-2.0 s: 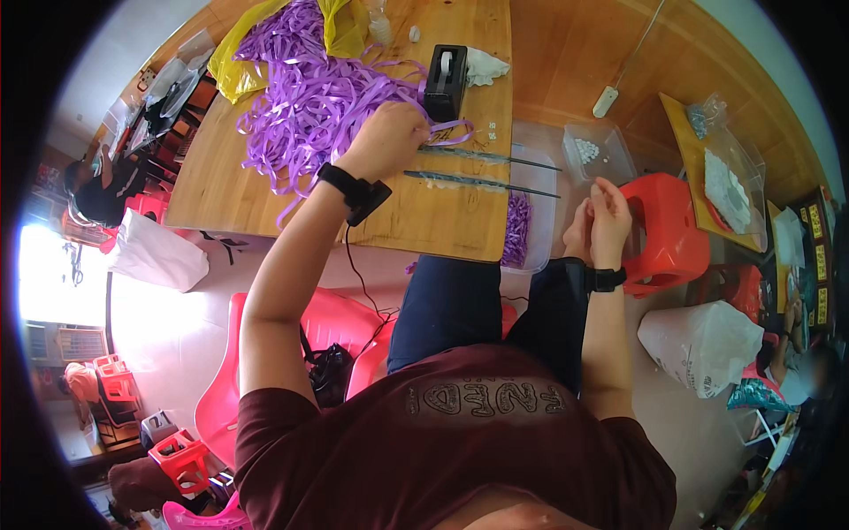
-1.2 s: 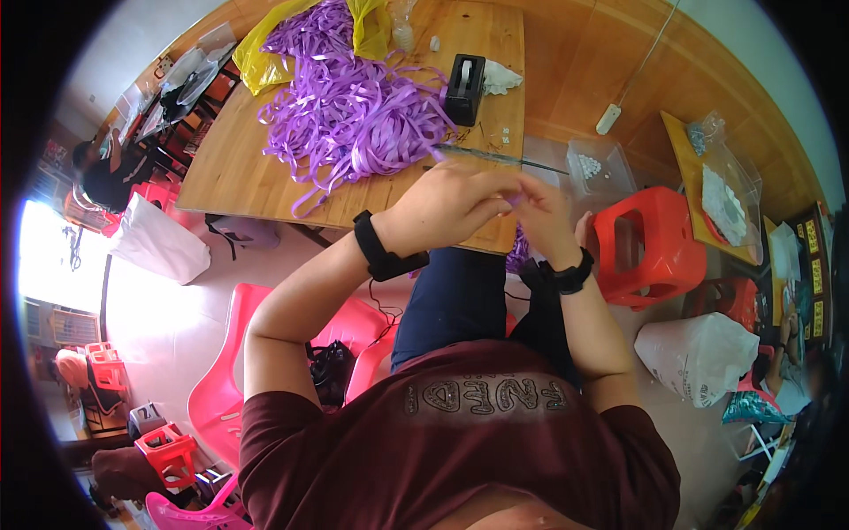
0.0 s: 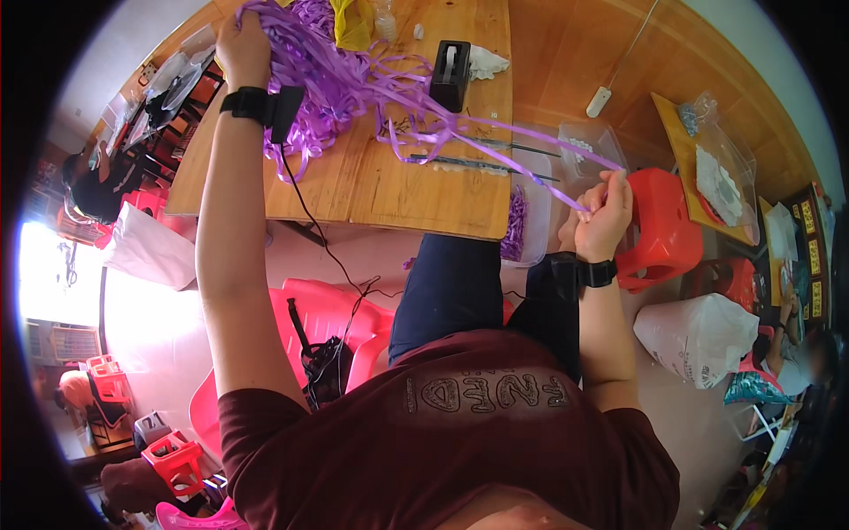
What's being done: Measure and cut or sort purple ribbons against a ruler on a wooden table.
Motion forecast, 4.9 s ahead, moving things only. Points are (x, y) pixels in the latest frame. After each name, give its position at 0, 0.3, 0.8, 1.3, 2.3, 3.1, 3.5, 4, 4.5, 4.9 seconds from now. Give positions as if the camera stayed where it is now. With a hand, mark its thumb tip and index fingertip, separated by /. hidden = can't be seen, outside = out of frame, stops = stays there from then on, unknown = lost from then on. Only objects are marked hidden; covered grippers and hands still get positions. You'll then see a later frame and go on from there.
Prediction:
single purple ribbon: (511, 148) (513, 160) (566, 186) (570, 204) (557, 225) (569, 207) (545, 158) (537, 172) (523, 220) (518, 230)
tangled pile of purple ribbons: (318, 82) (311, 99) (320, 99) (331, 103) stops
left hand: (251, 11)/(259, 10) (394, 100)/(397, 71) (376, 73)/(379, 66) (556, 234)/(559, 228) (553, 212)/(545, 210) (552, 218)/(557, 207) (527, 161)/(531, 157) (528, 165)/(541, 152) (528, 172)/(535, 158) (510, 267)/(504, 259)
right hand: (623, 175)/(605, 180) (619, 175)/(598, 175) (652, 193)/(630, 187) (604, 171)/(582, 171) (571, 227)/(572, 202) (568, 179)/(562, 165) (548, 149)/(537, 141) (519, 190)/(512, 188) (499, 285)/(498, 294) (498, 297)/(501, 301)

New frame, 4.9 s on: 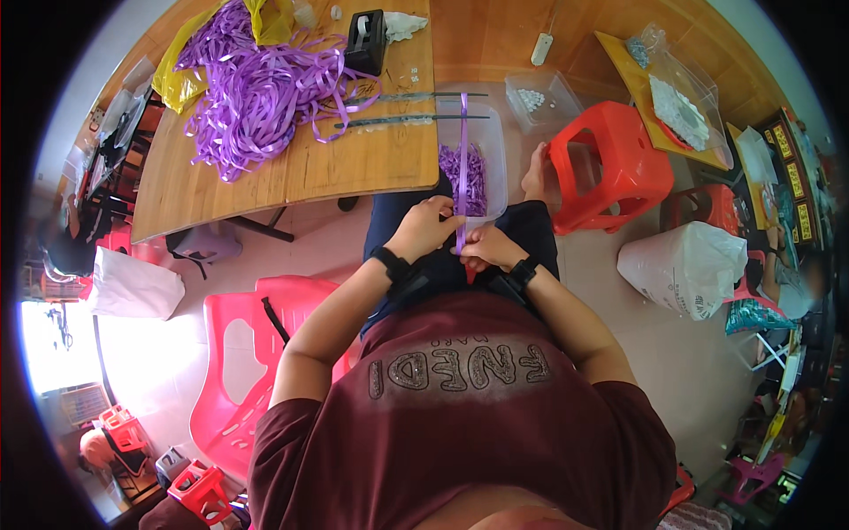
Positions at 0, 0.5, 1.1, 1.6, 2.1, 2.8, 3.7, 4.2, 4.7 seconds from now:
left hand: (459, 217)/(453, 210) (460, 215)/(460, 223) (459, 214)/(459, 225) (460, 225)/(459, 236) (468, 234)/(464, 244) (474, 249)/(472, 263) (449, 228)/(455, 234) (454, 247)/(456, 257) (467, 240)/(467, 257)
right hand: (456, 251)/(461, 256) (458, 255)/(464, 263) (457, 121)/(446, 129) (451, 126)/(448, 142) (452, 139)/(450, 158) (444, 147)/(448, 162) (437, 238)/(439, 250) (455, 255)/(450, 269) (460, 259)/(454, 276)

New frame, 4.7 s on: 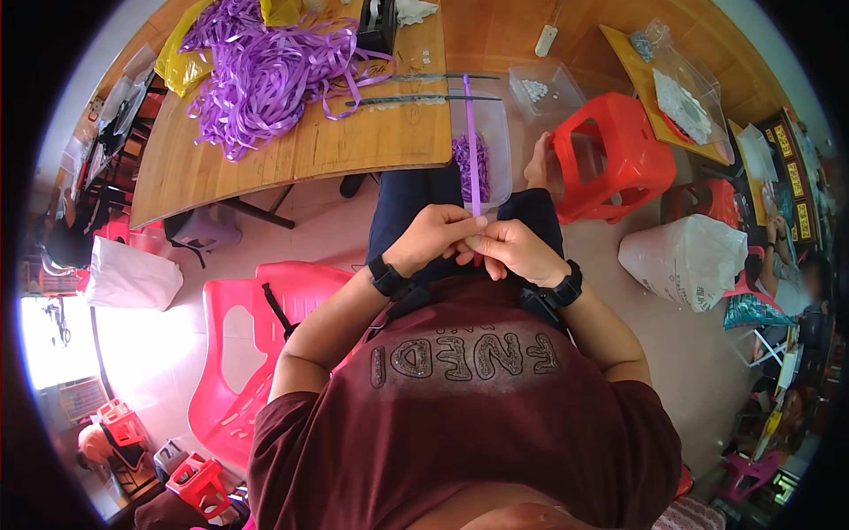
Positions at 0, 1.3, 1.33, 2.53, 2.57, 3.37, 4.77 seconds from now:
single purple ribbon: (472, 152) (467, 159) (469, 158) (465, 87) (463, 93) (464, 100) (475, 73)
left hand: (477, 219)/(477, 237) (477, 234)/(470, 241) (478, 234)/(470, 240) (453, 67)/(452, 68) (455, 71)/(453, 71) (463, 81)/(460, 82) (458, 69)/(458, 71)
right hand: (472, 238)/(464, 256) (470, 163)/(467, 182) (471, 162)/(468, 181) (465, 62)/(465, 67) (463, 71)/(463, 76) (455, 125)/(451, 125) (478, 40)/(471, 39)

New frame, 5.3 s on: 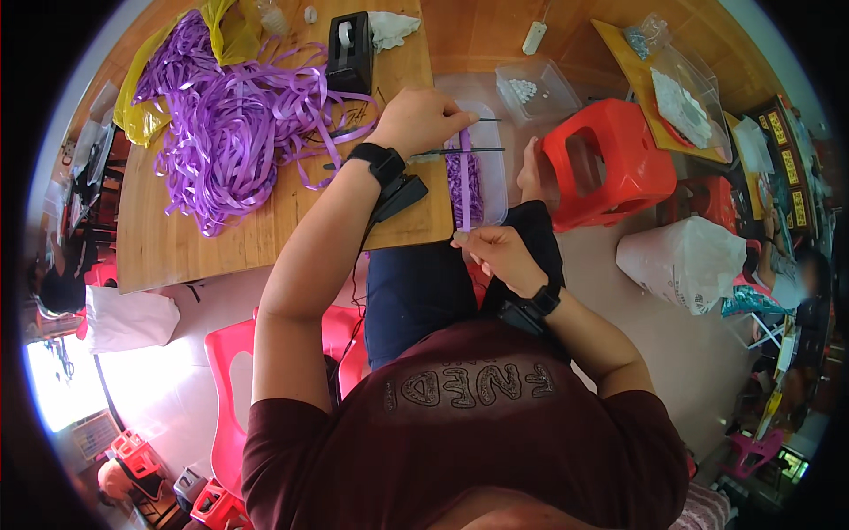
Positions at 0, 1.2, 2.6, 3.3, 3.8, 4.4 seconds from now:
single purple ribbon: (466, 179) (464, 174) (458, 130) (486, 148) (471, 195) (472, 210)
left hand: (470, 120)/(455, 124) (461, 143)/(447, 137) (455, 143)/(443, 140) (458, 146)/(453, 140) (469, 134)/(455, 128) (480, 250)/(482, 254)
right hand: (460, 239)/(458, 255) (463, 235)/(461, 245) (471, 129)/(451, 106) (489, 193)/(474, 182) (474, 260)/(457, 251) (491, 321)/(478, 323)

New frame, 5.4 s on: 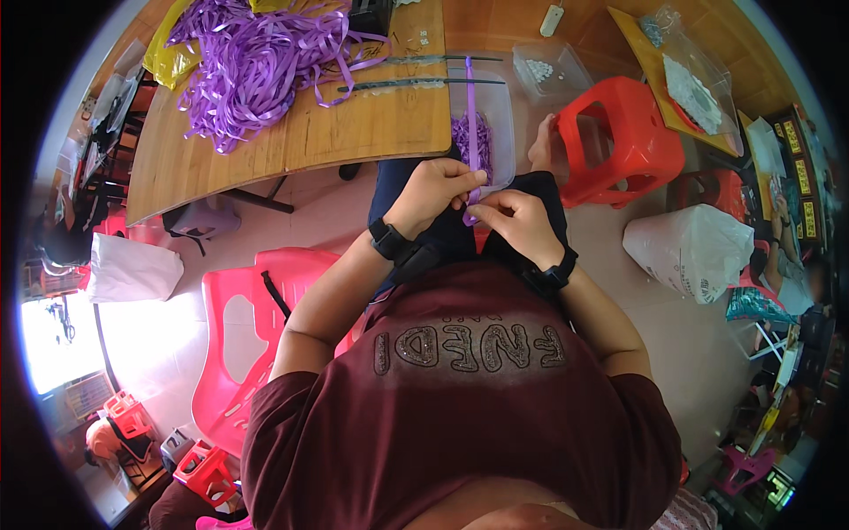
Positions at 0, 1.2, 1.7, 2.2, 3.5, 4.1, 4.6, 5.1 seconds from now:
single purple ribbon: (472, 143) (474, 142) (473, 141) (473, 151) (489, 67) (470, 44) (467, 67) (471, 117)
left hand: (483, 176)/(478, 188) (483, 169)/(482, 185) (478, 165)/(482, 184) (479, 168)/(483, 187) (463, 117)/(484, 144) (446, 36)/(441, 44) (468, 64)/(464, 62) (470, 62)/(463, 65)
right hand: (475, 213)/(478, 211) (481, 219)/(494, 222) (489, 208)/(496, 195) (470, 258)/(477, 251) (519, 119)/(514, 81) outside (462, 40)/(458, 36) (473, 177)/(469, 172)

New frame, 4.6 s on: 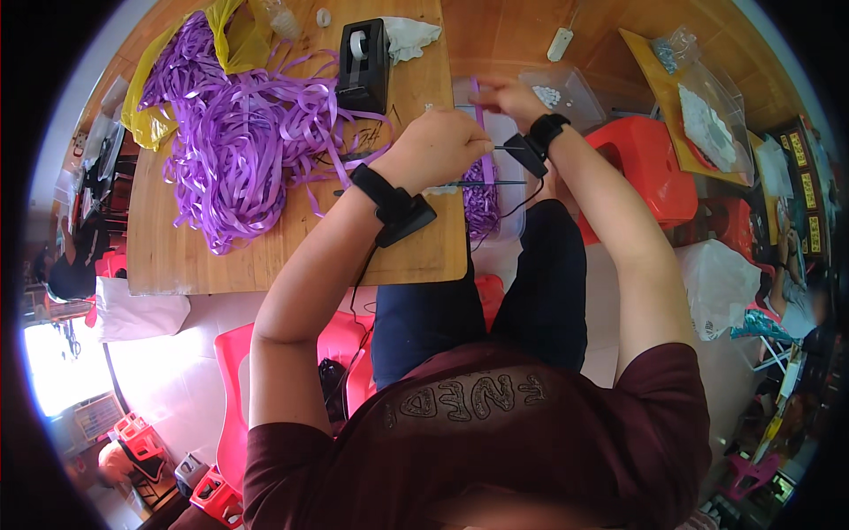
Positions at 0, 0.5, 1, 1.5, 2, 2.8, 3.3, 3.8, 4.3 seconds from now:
single purple ribbon: (483, 136) (488, 206) (493, 215) (496, 143) (486, 142) (491, 163) stops
right hand: (476, 95)/(470, 86) (488, 267)/(484, 259) (494, 293)/(491, 282) (508, 135)/(501, 101) (479, 111)/(477, 104) (484, 181)/(472, 170) (486, 183)/(478, 187) (490, 185)/(479, 193) (497, 186)/(485, 199)

